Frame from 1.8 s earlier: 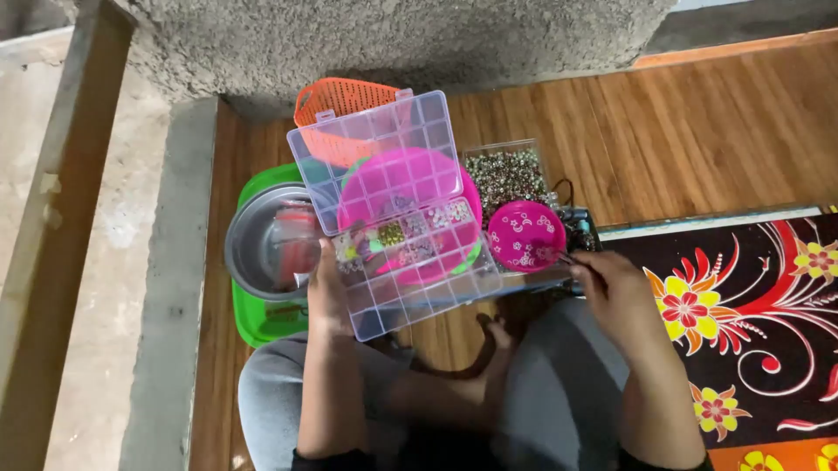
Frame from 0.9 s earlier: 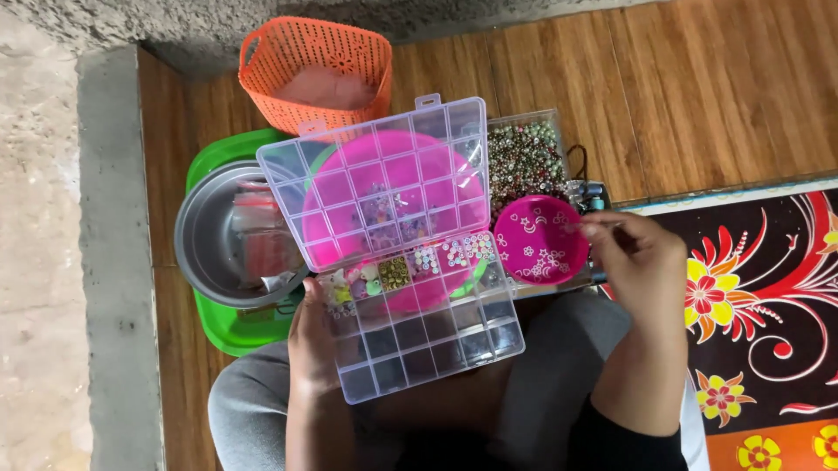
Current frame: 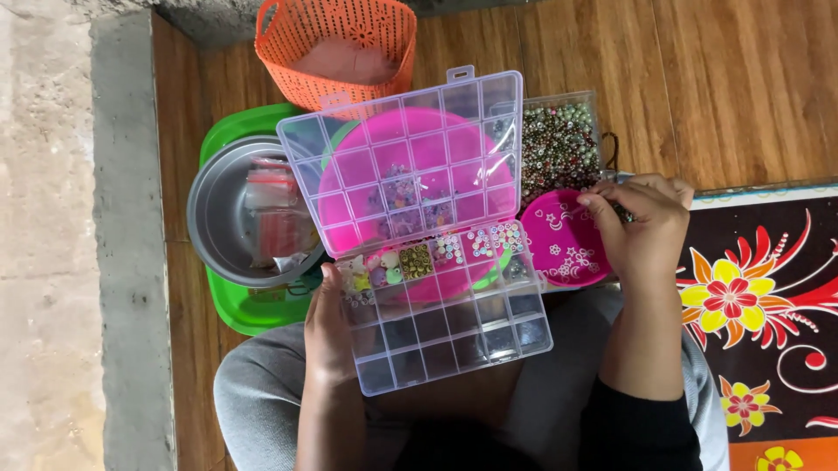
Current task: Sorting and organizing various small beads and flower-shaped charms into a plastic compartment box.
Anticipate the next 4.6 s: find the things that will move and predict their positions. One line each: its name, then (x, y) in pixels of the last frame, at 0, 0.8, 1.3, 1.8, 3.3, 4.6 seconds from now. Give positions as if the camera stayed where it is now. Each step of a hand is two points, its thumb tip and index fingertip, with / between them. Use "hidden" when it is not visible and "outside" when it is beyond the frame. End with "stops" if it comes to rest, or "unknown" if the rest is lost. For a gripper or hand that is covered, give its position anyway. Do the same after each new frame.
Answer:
clear plastic compartment box: (422, 241) (441, 246) (422, 246) (422, 250) (437, 254) (434, 262)
metal tweezers: (593, 196) (429, 300) (571, 247) (592, 241) (590, 235) (595, 240)
left hand: (321, 273)/(360, 264) (343, 282)/(383, 267) (326, 287)/(365, 276) (326, 288)/(362, 276) (337, 289)/(374, 278) (336, 291)/(373, 278)
right hand: (582, 200)/(590, 195) (404, 302)/(424, 299) (586, 242)/(597, 240) (589, 243)/(590, 240) (582, 239)/(586, 235) (588, 240)/(593, 239)

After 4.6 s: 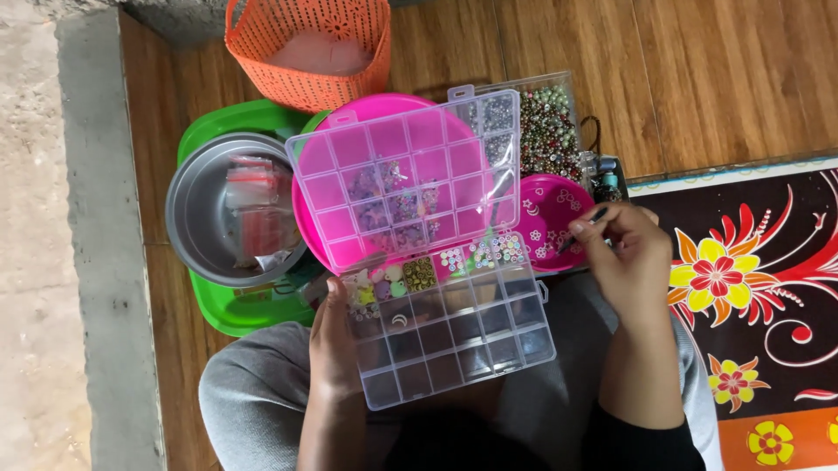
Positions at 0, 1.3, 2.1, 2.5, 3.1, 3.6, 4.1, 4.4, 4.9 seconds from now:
clear plastic compartment box: (426, 254) (404, 258) (431, 257) (419, 255) (417, 255) (437, 257) (412, 259) (387, 248) (394, 251)
metal tweezers: (584, 226) (551, 220) (562, 246) (572, 191) (559, 200) (571, 249) (601, 227) (601, 185) (589, 184)
white crescent moon charm: (398, 319) (381, 325) (400, 327) (387, 325) (388, 326) (405, 325) hidden hidden hidden
white crescent moon charm: (533, 211) (533, 211) (533, 211) (533, 211) (524, 220) (506, 285) hidden hidden hidden
left hand: (327, 287)/(364, 272) (308, 297)/(348, 284) (336, 296)/(371, 279) (322, 295)/(357, 282) (323, 294)/(359, 282) (342, 292)/(379, 274) (317, 302)/(352, 287) (293, 295)/(330, 282) (299, 294)/(335, 277)
right hand: (577, 226)/(583, 225) (541, 217)/(550, 221) (577, 253)/(579, 244) (578, 182)/(582, 181) (562, 190)/(566, 189) (577, 248)/(583, 234) (620, 223)/(627, 215) (600, 181)/(607, 179) (583, 182)/(592, 174)

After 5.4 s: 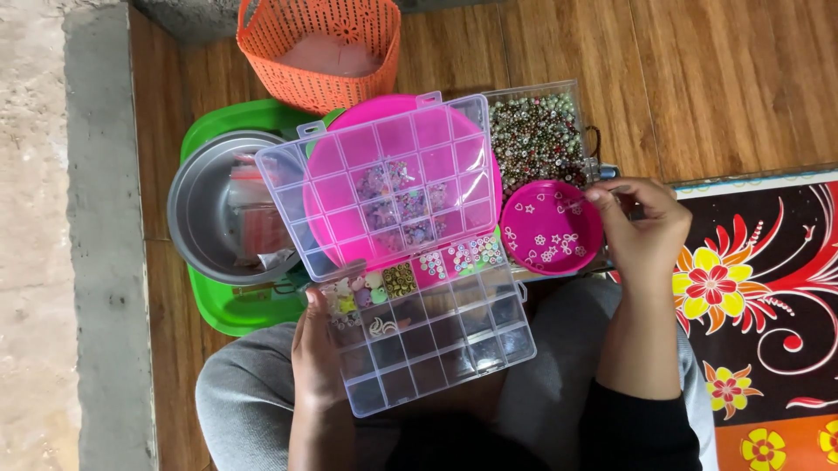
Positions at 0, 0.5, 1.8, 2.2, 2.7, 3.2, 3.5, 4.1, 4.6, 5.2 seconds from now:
clear plastic compartment box: (406, 256) (409, 256) (404, 257) (402, 256) (406, 257) (407, 253) (408, 255) (408, 255) (428, 257) (425, 261)
metal tweezers: (600, 195) (601, 198) (546, 219) (551, 214) (568, 235) (546, 216) (543, 219) (537, 220) (544, 252) (586, 193)
white heart charm: hidden hidden hidden hidden hidden hidden hidden (521, 227) (478, 269) (426, 321)
left hand: (306, 298)/(344, 287) (311, 298)/(350, 286) (306, 300)/(343, 284) (305, 298)/(344, 284) (306, 298)/(342, 288) (310, 295)/(346, 286) (310, 296)/(346, 285) (311, 298)/(348, 285) (329, 298)/(364, 283) (329, 295)/(367, 282)
right hand: (593, 194)/(601, 186) (600, 192)/(603, 187) (538, 212)/(550, 197) (550, 207)/(565, 193) (565, 249)/(580, 222) (559, 218)/(549, 210) (549, 215)/(555, 214) (533, 220)/(541, 216) (531, 264)/(536, 263) (595, 192)/(603, 198)

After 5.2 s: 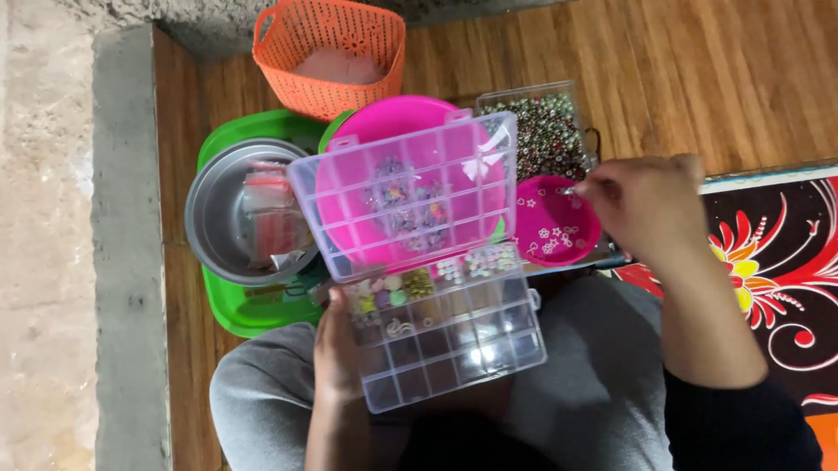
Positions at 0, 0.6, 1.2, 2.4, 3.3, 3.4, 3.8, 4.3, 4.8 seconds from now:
clear plastic compartment box: (424, 262) (413, 255) (415, 254) (406, 252) (433, 255) (435, 256) stops
metal tweezers: (579, 190) (571, 184) (552, 188) (544, 198) (494, 278) (466, 306) (592, 184) (567, 184) (564, 183)
white heart charm: (427, 321) (420, 315) (422, 314) (416, 312) (439, 315) (443, 318) stops
white heart charm: hidden hidden hidden (418, 302) (441, 306) (445, 307) (437, 306) stops
left hand: (330, 297)/(367, 284) (320, 295)/(356, 286) (321, 294)/(358, 286) (314, 297)/(351, 286) (344, 297)/(367, 282) stops
right hand: (587, 188)/(595, 194) (559, 176)/(579, 185) (549, 185)/(557, 192) (543, 196)/(551, 193) (490, 280)/(497, 283) (460, 306)/(466, 304) (602, 190)/(604, 182) (571, 183)/(576, 183) (579, 181)/(579, 187)

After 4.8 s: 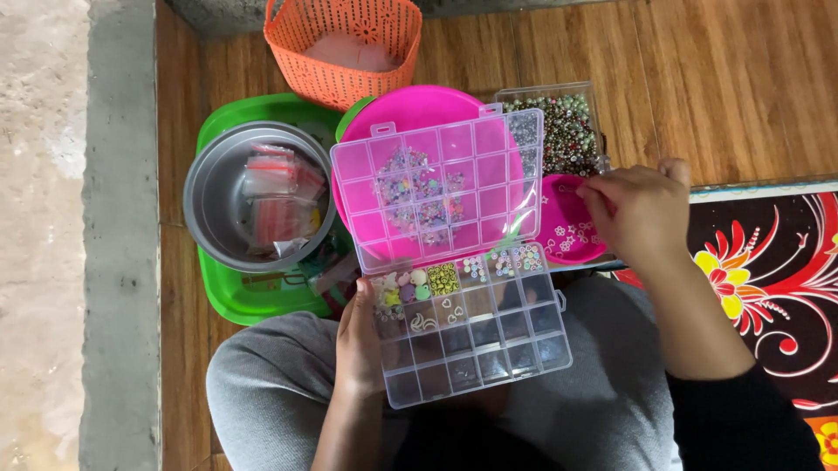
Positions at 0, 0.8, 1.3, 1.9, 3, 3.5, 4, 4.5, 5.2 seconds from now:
clear plastic compartment box: (450, 258) (448, 255) (453, 256) (451, 257) (454, 259) (436, 255) (432, 262) (433, 262) (410, 251)
metal tweezers: (576, 188) (577, 187) (496, 296) (591, 195) (499, 303) (605, 224) (571, 250) (568, 246) (564, 233)
left hand: (356, 290)/(389, 277) (358, 287)/(388, 275) (363, 287)/(394, 274) (360, 288)/(390, 272) (363, 291)/(389, 279) (343, 292)/(375, 288) (340, 295)/(377, 281) (339, 296)/(373, 289) (315, 291)/(346, 277)
right hand: (591, 187)/(591, 192) (583, 182)/(582, 192) (495, 298)/(499, 295) (597, 197)/(601, 196) (498, 310)/(505, 307) (609, 233)/(613, 226) (568, 252)/(570, 246) (572, 243)/(573, 242) (555, 239)/(558, 229)

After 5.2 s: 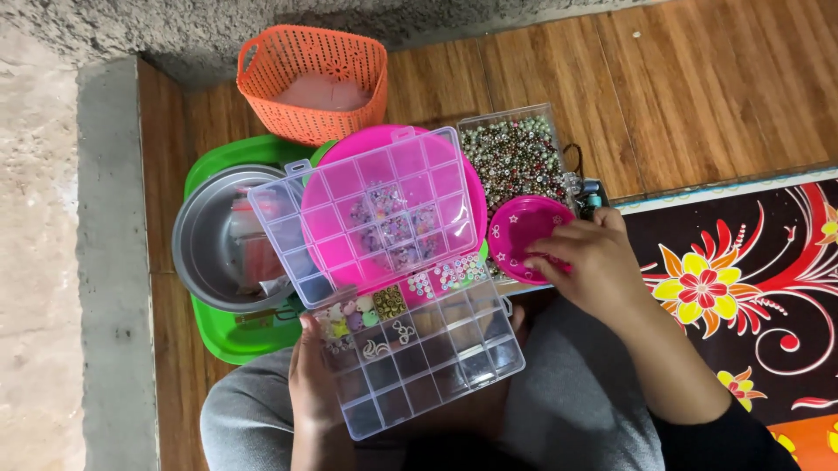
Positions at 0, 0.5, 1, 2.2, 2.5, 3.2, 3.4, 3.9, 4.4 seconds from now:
clear plastic compartment box: (394, 280) (403, 276) (477, 270) (555, 23) (576, 20) (565, 101) (582, 203) (374, 267) (373, 230)
metal tweezers: (540, 256) (543, 248) (521, 339) hidden hidden (726, 147) (589, 262) (620, 235) (557, 222)
left hand: (301, 326)/(334, 309) (313, 319)/(348, 307) (381, 306)/(403, 288) (471, 17)/(502, 34) (484, 16)/(515, 28) (462, 111)/(479, 138) (463, 217)/(493, 214) (272, 319)/(325, 287) (279, 281)/(325, 266)
right hand: (531, 263)/(533, 253) (541, 247)/(544, 248) (520, 353)/(522, 332) (654, 48)/(641, 80) (648, 64)/(637, 88) (731, 157)/(724, 136) (591, 270)/(591, 263) (632, 237)/(650, 224) (576, 230)/(549, 216)

